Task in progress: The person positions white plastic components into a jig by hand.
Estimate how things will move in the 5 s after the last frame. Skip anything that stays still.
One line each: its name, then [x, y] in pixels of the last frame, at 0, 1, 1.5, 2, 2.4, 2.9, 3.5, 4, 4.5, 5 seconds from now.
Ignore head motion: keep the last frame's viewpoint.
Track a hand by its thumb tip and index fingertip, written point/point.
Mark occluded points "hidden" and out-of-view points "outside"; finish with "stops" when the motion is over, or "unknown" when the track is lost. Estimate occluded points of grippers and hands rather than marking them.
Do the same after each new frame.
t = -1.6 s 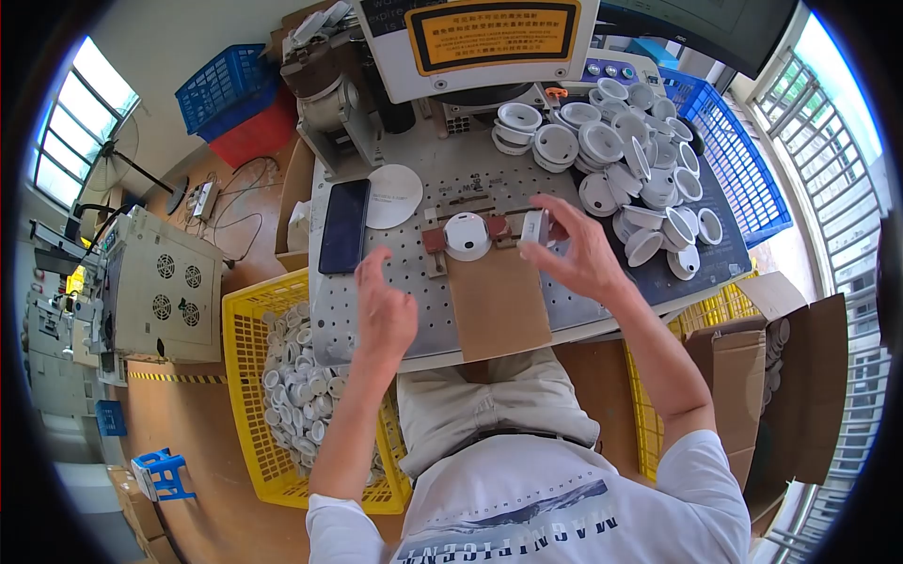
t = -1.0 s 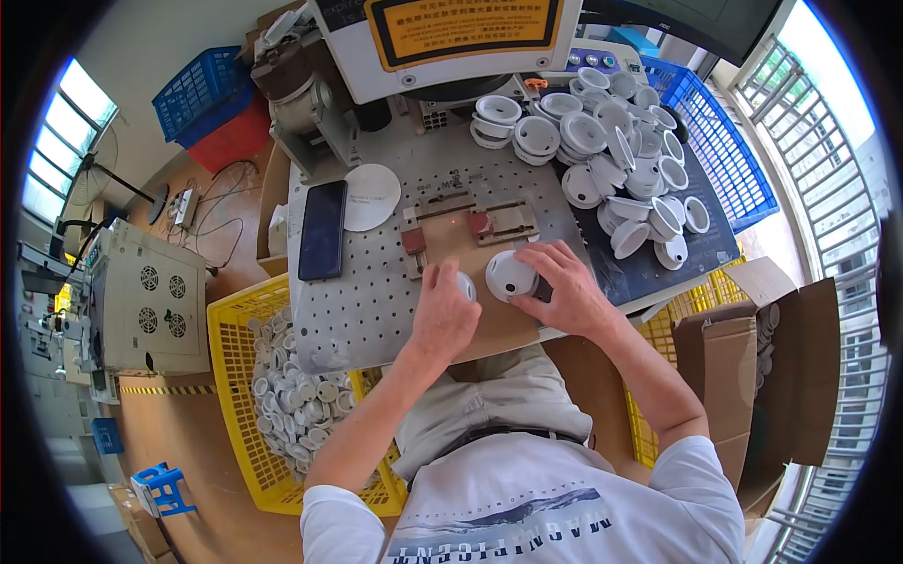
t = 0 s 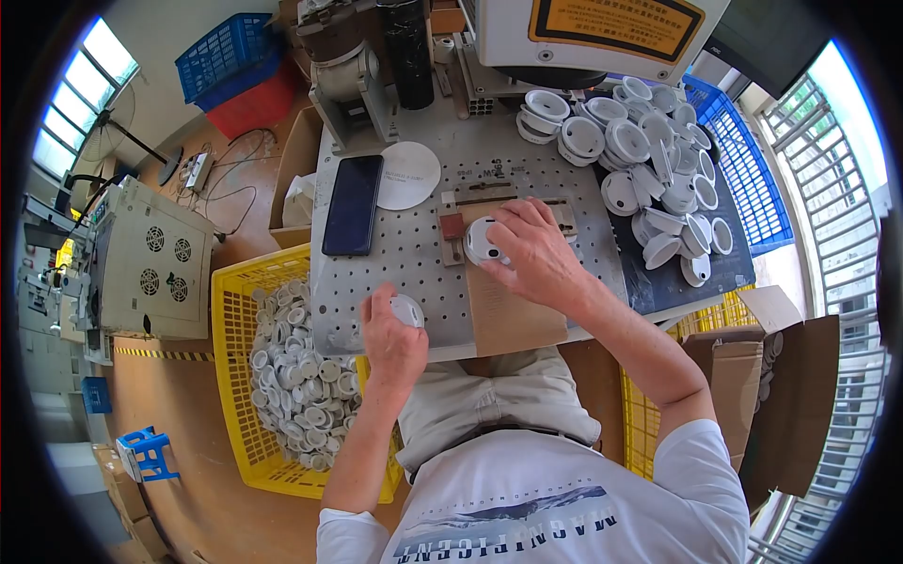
white plastic lid: [405, 312] [405, 311] [273, 381] hidden hidden hidden hidden hidden hidden hidden
white plastic lid: [488, 241] [484, 222] [493, 224] [493, 224] [508, 282] [406, 313] [405, 313] [404, 313] [387, 330] hidden
white plastic lid: hidden hidden hidden [659, 224] [564, 272] [549, 278] [488, 240] [488, 232] stops
left hand: [410, 329]/[408, 315] [407, 330]/[405, 310] [269, 386]/[256, 362] [450, 247]/[448, 238] [502, 305]/[498, 300] [404, 329]/[400, 305] [411, 329]/[409, 318] [410, 331]/[408, 320] [389, 342]/[387, 320] [274, 344]/[262, 321]
right hand: [493, 263]/[498, 236] [492, 248]/[496, 228] [623, 234]/[634, 211] [675, 234]/[679, 224] [599, 253]/[597, 254] [560, 307]/[558, 257] [489, 267]/[496, 235] [486, 257]/[498, 236] [504, 247]/[513, 228] [647, 266]/[658, 255]

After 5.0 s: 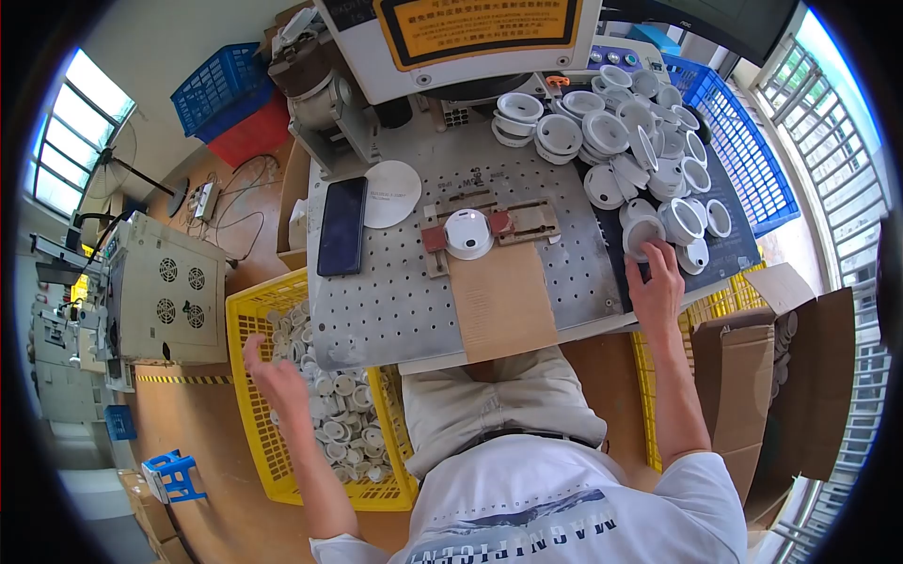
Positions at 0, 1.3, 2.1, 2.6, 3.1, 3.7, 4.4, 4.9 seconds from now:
white plastic lid: [468, 234] [382, 312] [383, 312] [384, 312] [385, 312] [282, 399] hidden hidden
white plastic lid: [643, 237] [501, 285] [492, 279] [467, 256] [461, 243] [467, 233] [474, 223] [416, 318]
white plastic lid: hidden [633, 220] [633, 220] [633, 220] [633, 220] [630, 216] [636, 218] [532, 282]
left hand: [278, 362]/[267, 342] [384, 325]/[383, 318] [388, 326]/[383, 317] [387, 327]/[384, 319] [386, 326]/[383, 318] [275, 402]/[264, 386] [493, 248]/[486, 247] [425, 336]/[421, 333]
right hand: [635, 259]/[646, 246] [530, 281]/[535, 244] [504, 312]/[487, 256] [470, 280]/[464, 237] [464, 264]/[463, 229] [611, 217]/[623, 199] [637, 236]/[649, 220] [542, 309]/[549, 274]

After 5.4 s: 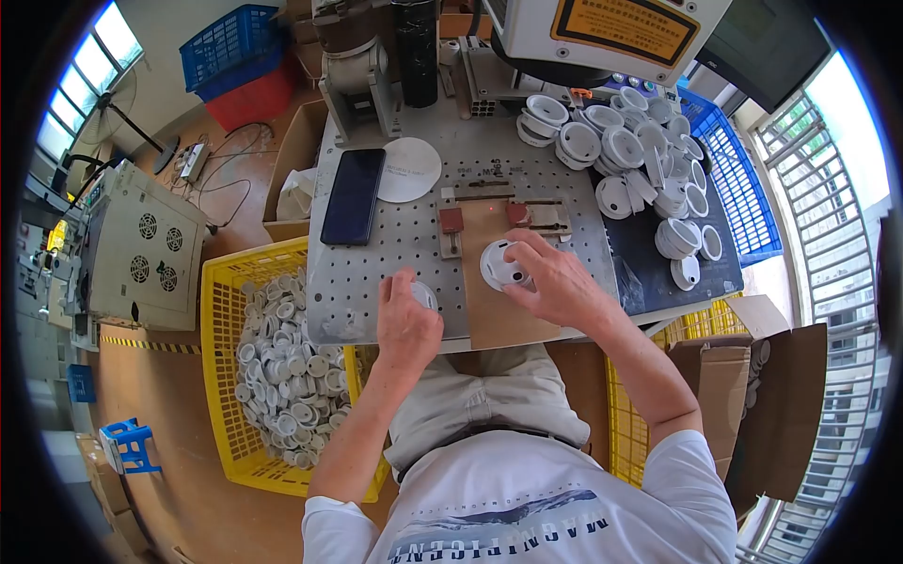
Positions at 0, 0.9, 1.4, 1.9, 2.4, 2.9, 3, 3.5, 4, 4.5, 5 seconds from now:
white plastic lid: [420, 296] [421, 298] [342, 345] hidden hidden hidden hidden hidden hidden hidden hidden
white plastic lid: [505, 264] [480, 219] [487, 220] [487, 220] [441, 262] [397, 306] [397, 304] [397, 303] [397, 302] [383, 316] hidden
white plastic lid: [615, 197] [615, 197] [615, 197] [612, 197] [584, 252] [522, 267] [513, 264] [484, 235] [483, 225] stops
left hand: [426, 316]/[424, 314] [426, 317]/[424, 304] [340, 354]/[332, 326] [344, 294]/[341, 291] [505, 260]/[501, 256] [396, 322]/[397, 304] [398, 322]/[398, 305] [399, 322]/[397, 306] [399, 320]/[399, 306] [379, 326]/[380, 303] [283, 305]/[276, 287]
right hand: [512, 294]/[517, 262] [482, 241]/[489, 215] [549, 225]/[560, 207] [627, 214]/[612, 179] [589, 275]/[592, 223] [529, 290]/[541, 249] [518, 290]/[529, 251] [481, 255]/[495, 230] [485, 247]/[493, 223] [501, 244]/[506, 219] [678, 275]/[699, 267]

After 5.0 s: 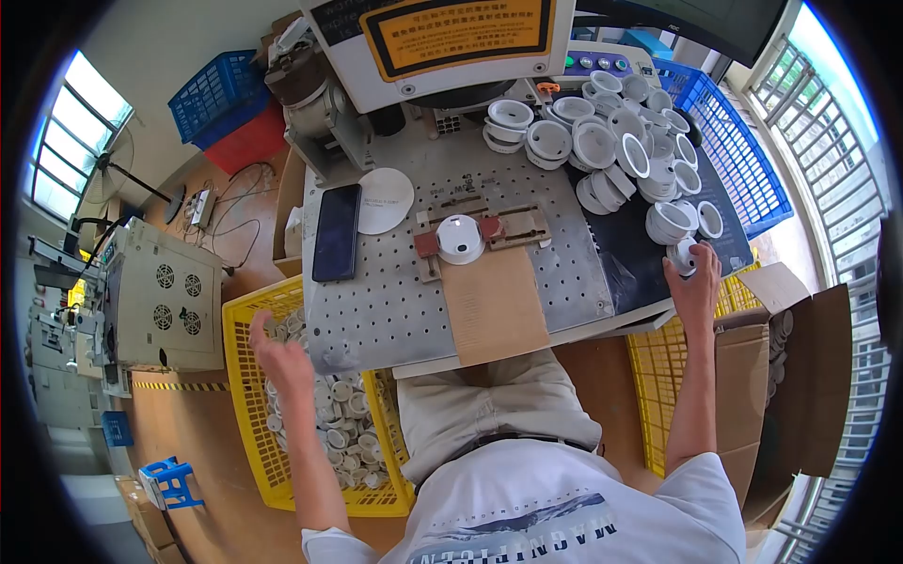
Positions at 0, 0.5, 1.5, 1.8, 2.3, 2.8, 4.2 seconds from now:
white plastic lid: [460, 238] [449, 256] [370, 320] [371, 321] [371, 321] [370, 323] hidden
white plastic lid: [683, 255] [685, 275] [459, 268] [456, 254] [452, 237] [455, 239] [483, 254]
left hand: [285, 343]/[277, 328] [490, 269]/[480, 267] [372, 335]/[369, 329] [373, 335]/[370, 328] [373, 335]/[371, 328] [372, 335]/[370, 329] [482, 272]/[474, 267]
right hand: [674, 261]/[695, 249] [684, 287]/[700, 281] [470, 293]/[471, 263] [464, 276]/[470, 248] [458, 261]/[469, 235] [493, 284]/[497, 268] [676, 236]/[681, 226]

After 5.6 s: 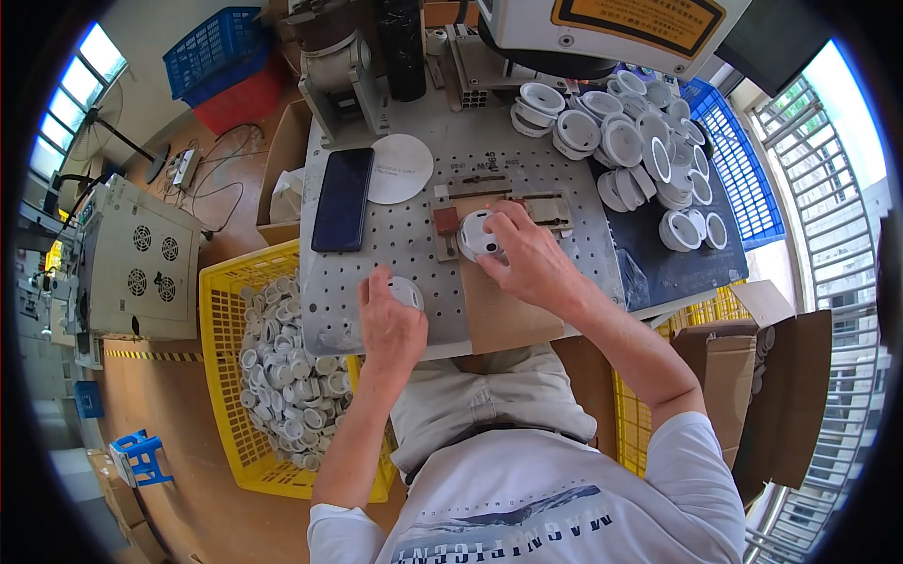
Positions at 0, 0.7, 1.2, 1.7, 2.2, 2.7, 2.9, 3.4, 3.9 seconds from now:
white plastic lid: [404, 293] [404, 295] [406, 297] [374, 324] hidden hidden hidden hidden hidden
white plastic lid: [481, 234] [479, 218] [484, 219] [484, 219] [484, 219] [495, 285] [410, 296] [395, 297] [396, 299]
white plastic lid: [681, 230] [681, 230] [681, 230] [681, 230] [685, 228] [607, 263] [528, 277] [520, 262] [489, 254]
left hand: [408, 312]/[405, 303] [407, 311]/[404, 309] [402, 311]/[401, 300] [364, 331]/[361, 311] [363, 260]/[361, 232] [493, 305]/[489, 301] [411, 310]/[411, 307] [399, 314]/[396, 309] [399, 314]/[397, 305]
right hand: [488, 258]/[494, 228] [490, 253]/[505, 228] [517, 264]/[520, 260] [529, 268]/[531, 265] [686, 241]/[696, 227] [632, 264]/[625, 276] [549, 250]/[539, 267] [517, 286]/[540, 256] [497, 280]/[514, 253]

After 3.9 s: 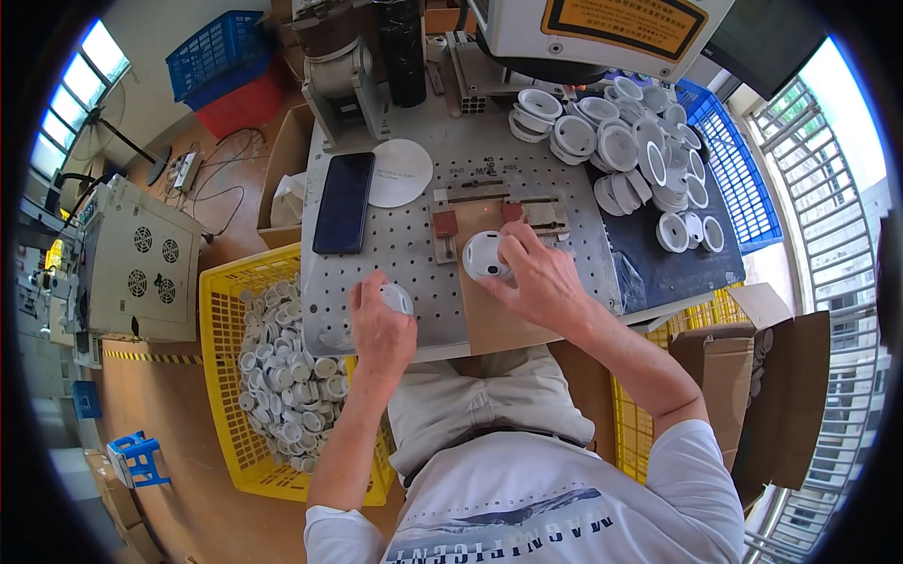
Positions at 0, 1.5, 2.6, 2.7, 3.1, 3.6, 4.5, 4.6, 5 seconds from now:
white plastic lid: [487, 257] [479, 221] [489, 208] [488, 220] [420, 308] [403, 304] stops
white plastic lid: [711, 234] [711, 234] [711, 234] [711, 234] [708, 241] [539, 275] [480, 236] [480, 233] [475, 219]
left hand: [399, 316]/[396, 306] [394, 316]/[392, 302] [491, 233]/[489, 226] [495, 239]/[491, 232] [413, 321]/[413, 306] [404, 321]/[404, 314] stops
right hand: [495, 282]/[512, 255] [513, 252]/[537, 239] [701, 271]/[706, 268] [718, 261]/[723, 257] [724, 250]/[720, 253] [545, 262]/[565, 244] [477, 257]/[492, 236] [477, 259]/[489, 237] [474, 244]/[486, 219]

